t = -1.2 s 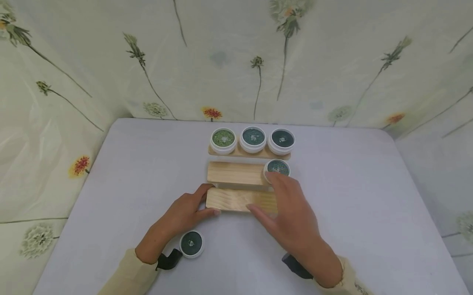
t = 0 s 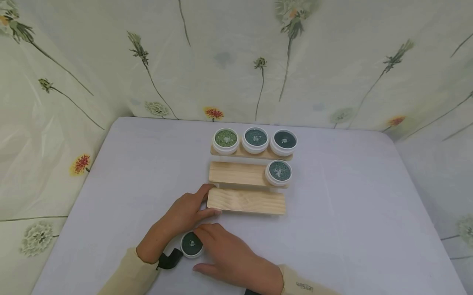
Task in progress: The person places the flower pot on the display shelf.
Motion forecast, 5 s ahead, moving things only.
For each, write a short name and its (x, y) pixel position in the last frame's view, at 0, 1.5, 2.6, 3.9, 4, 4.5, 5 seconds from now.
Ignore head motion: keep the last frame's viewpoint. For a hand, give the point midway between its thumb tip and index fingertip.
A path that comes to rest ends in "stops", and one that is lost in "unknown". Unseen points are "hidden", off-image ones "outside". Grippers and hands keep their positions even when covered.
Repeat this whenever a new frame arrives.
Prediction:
small white flower pot with dark green top: (192, 245) (229, 210) (250, 176) (252, 170) stops
right hand: (205, 246) (240, 210) (259, 177) (238, 181) (233, 181) (228, 171) (227, 174)

